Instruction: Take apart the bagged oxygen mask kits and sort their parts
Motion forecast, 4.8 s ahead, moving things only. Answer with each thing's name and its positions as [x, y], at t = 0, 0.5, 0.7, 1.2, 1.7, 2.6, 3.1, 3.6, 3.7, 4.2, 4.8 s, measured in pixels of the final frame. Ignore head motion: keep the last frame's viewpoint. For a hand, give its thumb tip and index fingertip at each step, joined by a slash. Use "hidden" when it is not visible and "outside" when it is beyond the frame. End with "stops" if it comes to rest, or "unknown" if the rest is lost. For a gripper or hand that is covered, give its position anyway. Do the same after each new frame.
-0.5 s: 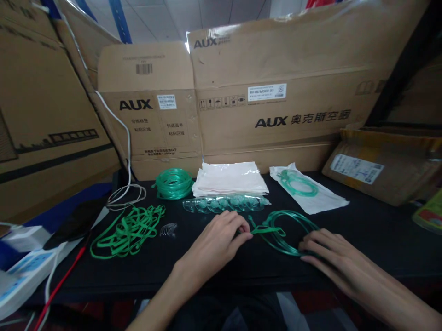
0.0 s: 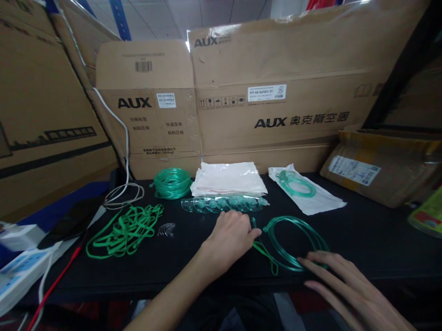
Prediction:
coiled green oxygen tubing: [296, 244] [292, 249] [292, 249] [291, 249] [291, 247] [296, 253] [234, 171] [172, 177] stops
clear green oxygen mask: [232, 236] [225, 240] [222, 243] [222, 243] [222, 243] [222, 243] [222, 243] [222, 243] [222, 243] [226, 242] [240, 203]
green elastic strap: [267, 256] [263, 272] [263, 272] [263, 272] [263, 272] [263, 272] [263, 272] [263, 272] [263, 272] [263, 272] [249, 252]
left hand: [261, 231]/[249, 237] [264, 221]/[259, 231] [275, 225]/[263, 229] [264, 236]/[265, 236] [278, 235]/[266, 225] [279, 225]/[278, 223] [217, 161]/[221, 155] [165, 170]/[161, 170] [164, 170]/[160, 169] [226, 255]/[224, 234] [234, 196]/[232, 198]
right hand: [320, 288]/[302, 266] [322, 300]/[299, 276] [319, 299]/[298, 277] [314, 297]/[293, 275] [311, 280]/[293, 258] [299, 229]/[292, 222] unknown

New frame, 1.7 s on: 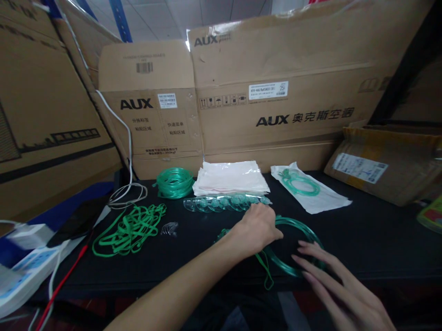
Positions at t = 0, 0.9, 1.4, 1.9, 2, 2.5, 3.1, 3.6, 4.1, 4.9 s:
coiled green oxygen tubing: [294, 246] [299, 252] [235, 171] [174, 177] stops
clear green oxygen mask: [222, 236] [222, 236] [222, 236] [222, 236] [222, 236] [228, 241] [241, 202] [246, 216] stops
green elastic strap: [264, 269] [264, 269] [264, 269] [264, 269] [264, 269] [264, 269] [250, 251] [240, 260] [241, 264] [225, 255]
left hand: [281, 234]/[269, 224] [281, 224]/[280, 222] [218, 160]/[222, 154] [167, 170]/[163, 170] [167, 170]/[162, 169] [228, 253]/[226, 233] [235, 195]/[233, 197] [242, 218]/[244, 217] [240, 227]/[243, 227] [234, 224]/[242, 223]
right hand: [315, 279]/[296, 257] [302, 228]/[294, 221] unknown

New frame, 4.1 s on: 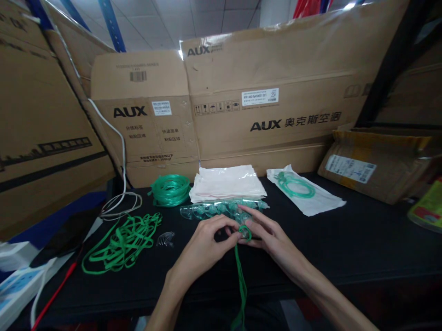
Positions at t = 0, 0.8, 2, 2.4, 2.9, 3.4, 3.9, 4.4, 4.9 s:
clear green oxygen mask: [241, 226] [243, 225] [243, 236] [255, 227] [254, 224] [251, 228] [249, 229] [255, 226] [250, 230]
green elastic strap: [241, 276] [223, 268] [207, 283] [222, 267] [231, 263] [234, 264] [223, 264] [227, 274] [221, 280]
left hand: [239, 234]/[242, 235] [233, 231]/[241, 230] [234, 239]/[236, 244] [219, 224]/[219, 234] [238, 228]/[237, 234] [238, 233]/[233, 246] [233, 236]/[231, 246] [235, 252]/[238, 258] [230, 254]/[231, 260]
right hand: [246, 220]/[238, 206] [244, 224]/[240, 216] [241, 245]/[234, 233] [252, 232]/[252, 225] [248, 229]/[249, 222] [245, 231]/[243, 225] [243, 232]/[241, 226] [250, 225]/[246, 219] [248, 227]/[241, 220]

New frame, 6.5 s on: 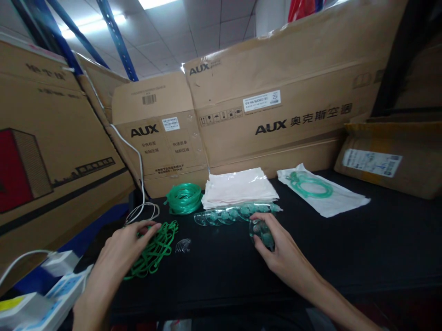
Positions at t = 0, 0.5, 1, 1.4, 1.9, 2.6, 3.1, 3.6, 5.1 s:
clear green oxygen mask: [262, 234] [257, 238] [251, 235] [252, 230] [251, 233] [256, 236] [260, 237] [265, 235] [265, 237]
small metal nose clip: hidden [247, 229] [247, 228] [245, 230] [248, 228] [252, 229] [254, 230] [257, 227] [257, 228]
left hand: [161, 223]/[158, 225] [251, 233]/[253, 225] [242, 226]/[245, 226] [239, 218]/[241, 228] [245, 225]/[250, 231] [249, 231]/[251, 229] [253, 231]/[252, 230] [257, 234]/[258, 236] [257, 234]/[260, 239]
right hand: [257, 234]/[250, 220] [258, 248]/[247, 225] [251, 243]/[247, 226] [253, 238]/[251, 223] [253, 233]/[247, 221] [255, 235]/[250, 227] [256, 232]/[252, 229] [259, 229]/[255, 223] [259, 230]/[254, 227]

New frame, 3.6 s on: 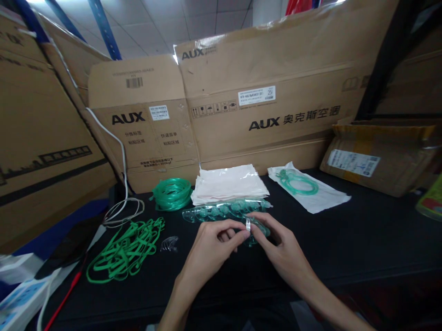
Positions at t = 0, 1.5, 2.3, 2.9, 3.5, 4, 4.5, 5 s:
clear green oxygen mask: [256, 232] [256, 234] [254, 235] [247, 234] [246, 236] [241, 240] [240, 243] [240, 245]
small metal nose clip: [248, 224] [249, 225] [249, 228] [236, 229] [233, 229] [197, 215] [175, 243] [172, 244]
left hand: [248, 232]/[249, 234] [249, 232]/[250, 236] [249, 238]/[251, 222] [236, 239]/[240, 222] [234, 239]/[237, 223] [197, 223]/[198, 216] [178, 247]/[183, 228] [170, 238]/[176, 231]
right hand: [250, 226]/[246, 220] [250, 227]/[245, 224] [250, 225]/[245, 224] [244, 235]/[243, 226] [242, 236]/[238, 226] [239, 241]/[235, 233] [238, 245]/[233, 235] [237, 246]/[232, 237]

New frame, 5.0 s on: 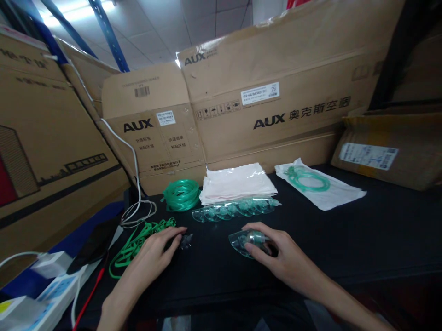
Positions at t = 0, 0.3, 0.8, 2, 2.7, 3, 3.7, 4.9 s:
clear green oxygen mask: [249, 243] [257, 230] [269, 197] [262, 205] [270, 203] stops
bagged oxygen mask kit: [316, 184] [316, 184] [316, 184] [316, 184] [316, 184] [313, 184] hidden [276, 180]
left hand: [181, 236]/[187, 230] [197, 224]/[202, 219] [260, 201]/[263, 195] [262, 210]/[261, 198] [258, 205]/[261, 195] [258, 202]/[262, 194] [255, 199]/[262, 197] [259, 175]/[256, 179]
right hand: [246, 243]/[241, 235] [258, 232]/[252, 218] [282, 195]/[277, 187] [277, 204]/[265, 195] [283, 194]/[275, 183] [302, 173]/[299, 172] unknown

